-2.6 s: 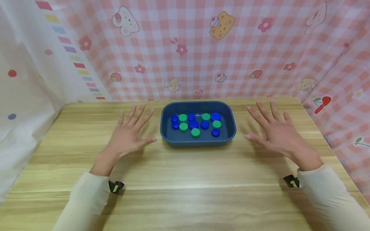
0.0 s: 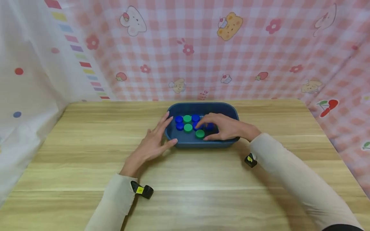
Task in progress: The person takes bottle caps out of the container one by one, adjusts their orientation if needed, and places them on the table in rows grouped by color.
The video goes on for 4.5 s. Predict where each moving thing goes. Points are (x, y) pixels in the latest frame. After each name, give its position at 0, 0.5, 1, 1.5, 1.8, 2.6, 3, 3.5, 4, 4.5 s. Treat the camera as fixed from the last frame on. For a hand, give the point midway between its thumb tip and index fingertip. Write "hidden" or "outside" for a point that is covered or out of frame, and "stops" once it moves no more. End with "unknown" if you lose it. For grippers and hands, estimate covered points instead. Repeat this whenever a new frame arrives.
green bottle cap: (200, 133) (200, 133) (201, 137) (202, 138) (202, 137) (201, 132) (197, 135) (191, 144) (187, 153) (185, 159)
right hand: (199, 134) (198, 135) (198, 138) (199, 138) (199, 138) (198, 134) (194, 136) (188, 146) (185, 154) (182, 161)

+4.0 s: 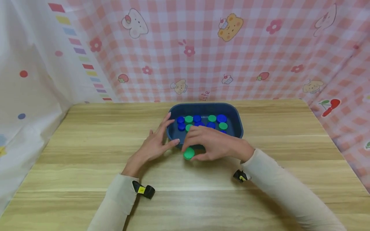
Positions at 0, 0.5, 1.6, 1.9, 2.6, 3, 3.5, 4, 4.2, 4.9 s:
green bottle cap: (189, 153) (187, 159) (184, 169) stops
right hand: (186, 154) (184, 161) (181, 169) (181, 170) (183, 171) (182, 171) (184, 164) (195, 146) (202, 141) (216, 135)

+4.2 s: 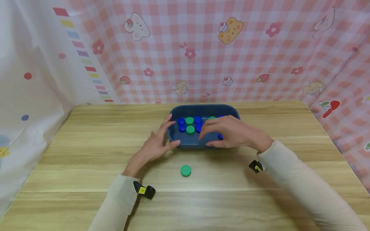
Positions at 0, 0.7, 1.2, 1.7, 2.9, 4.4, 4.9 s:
right hand: (202, 142) (217, 136) (218, 136) (218, 136) (218, 139) (215, 132) (209, 135)

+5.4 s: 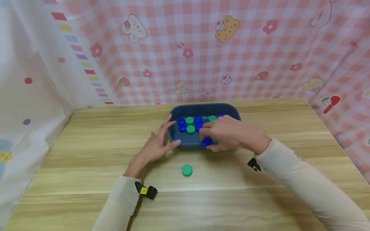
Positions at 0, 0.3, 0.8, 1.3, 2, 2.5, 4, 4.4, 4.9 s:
blue bottle cap: (206, 142) (203, 148) (196, 158) (190, 168) (187, 178) (186, 183) stops
right hand: (203, 144) (199, 150) (194, 160) (188, 168) (185, 176) (184, 182) (187, 185) (187, 185) (185, 179)

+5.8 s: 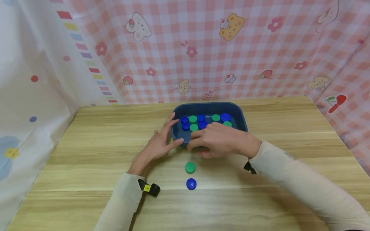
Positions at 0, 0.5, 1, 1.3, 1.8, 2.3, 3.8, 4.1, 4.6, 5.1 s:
green bottle cap: (228, 124) (228, 124) (228, 124) (228, 124) (228, 124) (226, 127) (223, 128) (222, 130) (221, 136) (215, 148)
right hand: (192, 151) (202, 135) (214, 127) (218, 127) (222, 126) (222, 129) (220, 130) (219, 134) (219, 139) (211, 150)

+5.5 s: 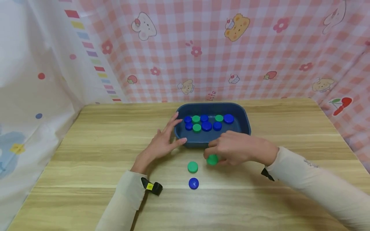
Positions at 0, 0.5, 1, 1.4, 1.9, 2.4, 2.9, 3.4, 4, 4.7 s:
green bottle cap: (212, 159) (209, 167) stops
right hand: (210, 160) (207, 167) stops

